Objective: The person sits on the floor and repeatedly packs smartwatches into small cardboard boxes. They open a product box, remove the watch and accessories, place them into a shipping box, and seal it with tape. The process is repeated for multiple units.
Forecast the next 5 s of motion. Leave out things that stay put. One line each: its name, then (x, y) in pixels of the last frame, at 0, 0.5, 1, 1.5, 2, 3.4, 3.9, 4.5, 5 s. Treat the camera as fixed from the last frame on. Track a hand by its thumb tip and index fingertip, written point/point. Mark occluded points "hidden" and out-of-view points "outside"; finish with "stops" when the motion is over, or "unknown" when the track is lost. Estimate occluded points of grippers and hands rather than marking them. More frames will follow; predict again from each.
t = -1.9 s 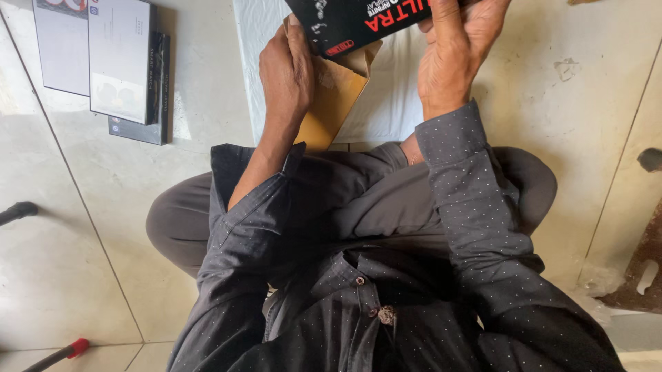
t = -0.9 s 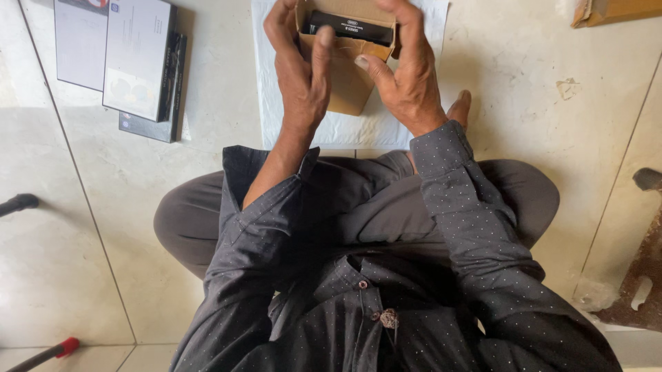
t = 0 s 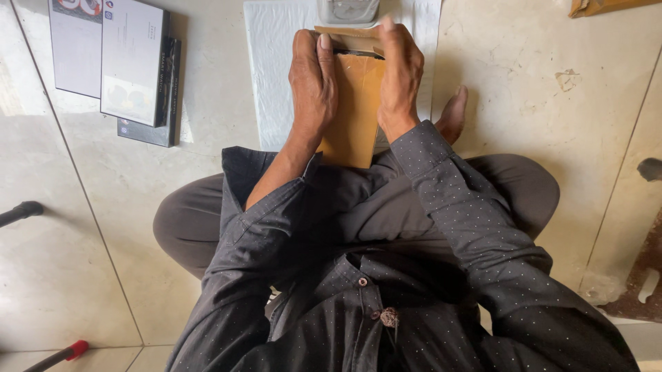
brown cardboard shipping box: (353, 101) (347, 100) (346, 101) (335, 104) (334, 105) (314, 70) (328, 77) (340, 69) (337, 64)
left hand: (322, 36)/(322, 49) (316, 34)/(322, 44) (350, 57)/(332, 44) (354, 63)/(340, 7) (352, 69)/(338, 9) (325, 79)/(272, 46) (337, 96)/(288, 55) (309, 120)/(324, 58) (344, 81)/(308, 58)
right hand: (391, 23)/(378, 37) (364, 42)/(355, 42) (373, 26)/(370, 27) outside outside/(360, 17) (329, 90)/(340, 95) (331, 92)/(345, 97) (333, 91)/(344, 90) (355, 109)/(360, 108)

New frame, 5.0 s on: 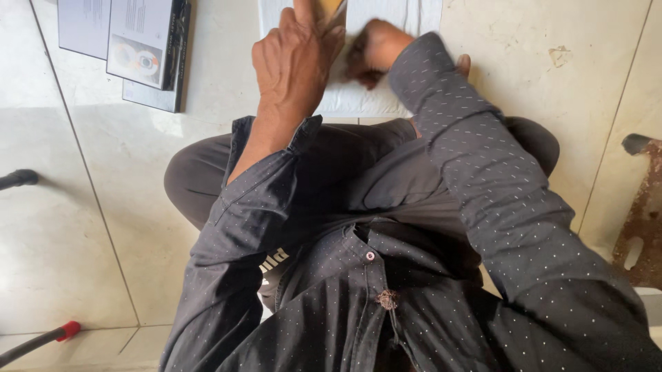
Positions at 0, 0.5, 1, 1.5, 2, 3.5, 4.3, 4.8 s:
brown cardboard shipping box: (331, 12) (342, 43) (351, 42) (372, 36) (355, 41) (330, 16) (334, 23) (338, 41)
left hand: (338, 32)/(301, 4) (284, 28)/(287, 29) (280, 5)/outside (327, 37)/outside (265, 6)/(282, 10) outside outside (329, 90)/outside
right hand: (348, 72)/(353, 71) (397, 7)/outside outside unknown

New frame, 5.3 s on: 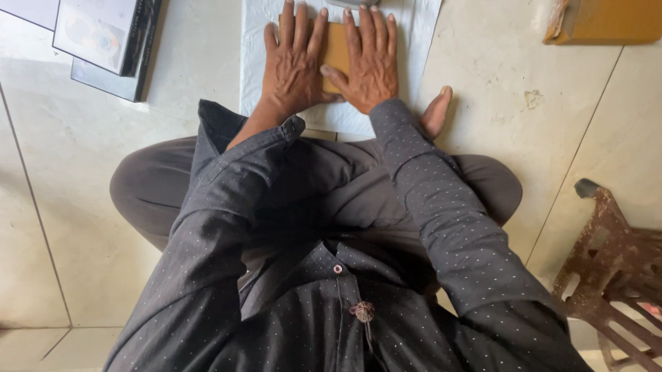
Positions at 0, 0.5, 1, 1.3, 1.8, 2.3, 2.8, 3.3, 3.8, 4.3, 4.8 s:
brown cardboard shipping box: (335, 57) (352, 64) (350, 46) (343, 54) (344, 57) (346, 54) (352, 56) (332, 52) (332, 48) (350, 55) (347, 59)
left hand: (339, 104)/(319, 16) (330, 82)/(323, 50) (335, 44)/(320, 9) (310, 12)/(298, 11) (312, 13)/(290, 15) (341, 109)/(323, 13) (319, 69)/(314, 34) (277, 24)/(276, 46) (297, 35)/(279, 24) (351, 28)/(312, 14) (339, 43)/(304, 23)
right hand: (322, 72)/(346, 12) (365, 84)/(377, 48) (347, 46)/(385, 22) (387, 15)/(394, 21) (392, 12)/(399, 20) (337, 78)/(383, 20) (372, 85)/(385, 52) (330, 64)/(370, 31) (328, 74)/(357, 32) (362, 38)/(388, 28) (351, 50)/(398, 31)

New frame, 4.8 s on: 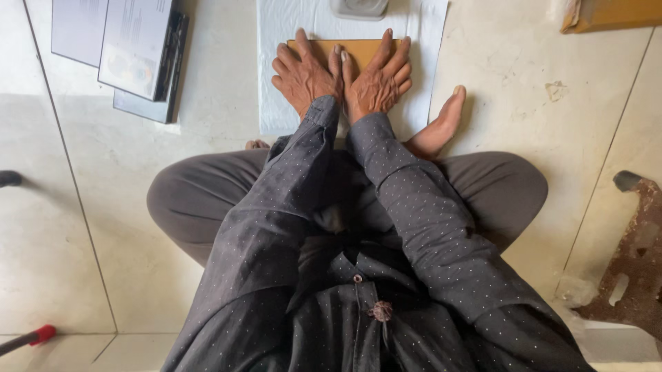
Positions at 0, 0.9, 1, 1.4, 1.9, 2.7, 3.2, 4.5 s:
brown cardboard shipping box: (344, 64) (347, 77) (347, 78) (347, 79) (345, 83) stops
left hand: (335, 50)/(299, 34) (337, 53)/(305, 39) (327, 50)/(304, 37) (324, 53)/(306, 43) (322, 56)/(310, 51) (317, 61)/(308, 58) (310, 62)/(303, 60) (314, 62)/(302, 57)
right hand: (348, 55)/(394, 31) (363, 60)/(394, 40) (365, 59)/(394, 38) (367, 61)/(394, 47) (369, 64)/(388, 62) stops

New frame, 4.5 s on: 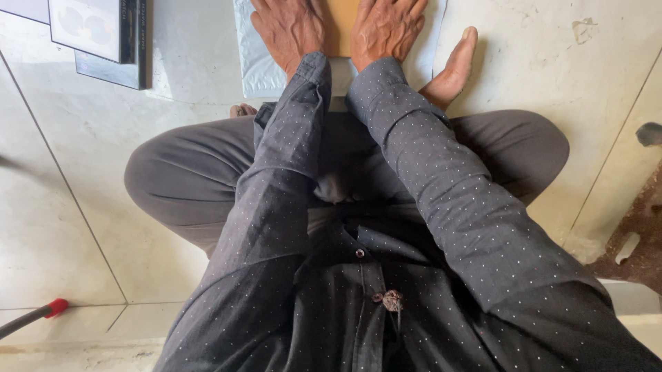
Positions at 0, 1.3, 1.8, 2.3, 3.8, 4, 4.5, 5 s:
brown cardboard shipping box: (339, 26) (355, 23) outside hidden hidden hidden hidden hidden
black smartwatch product box: (88, 24) (88, 24) (88, 24) (88, 24) (88, 24) outside outside (385, 19)
left hand: outside outside (352, 66)/(349, 50) (355, 57)/(343, 42) (257, 4)/outside (164, 10)/outside outside (338, 42)/(306, 6)
right hand: outside (409, 3)/(415, 3) outside outside (396, 21)/(411, 10) (395, 26)/(410, 13) (382, 24)/(393, 22) (363, 30)/(369, 12)

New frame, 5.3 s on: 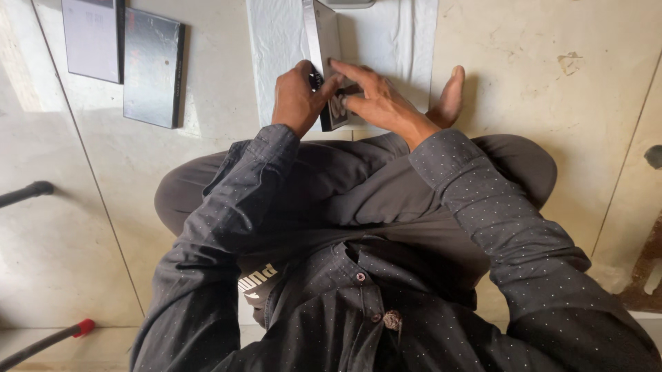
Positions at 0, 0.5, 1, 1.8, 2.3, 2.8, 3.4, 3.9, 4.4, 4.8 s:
black smartwatch product box: (327, 62) (339, 62) (333, 64) (271, 52) (239, 69) stops
white inner box tray: hidden hidden (355, 68) (373, 49) (366, 60) (284, 60) (287, 56) (304, 57) (312, 73) (312, 71)
silver smartwatch body: hidden hidden hidden hidden hidden (348, 24) (357, 28) (345, 46) (348, 33) (378, 25)
black watch strap: hidden hidden hidden (359, 56) (357, 66) (356, 76) stops
left hand: (341, 76)/(317, 84) (333, 62)/(324, 85) (341, 65)/(322, 68) (305, 58)/(243, 23) (297, 35)/(303, 34) (228, 30)/(249, 36) (227, 21)/(253, 36) (263, 18)/(279, 39) (277, 24)/(290, 46) (277, 25)/(292, 45)
right hand: (346, 101)/(335, 58) (342, 85)/(356, 52) (362, 79)/(345, 49) (378, 60)/(389, 48) (384, 49)/(388, 26) (369, 34)/(372, 27) (347, 36)/(356, 13) outside/(347, 30) outside/(349, 11) outside/(367, 11)

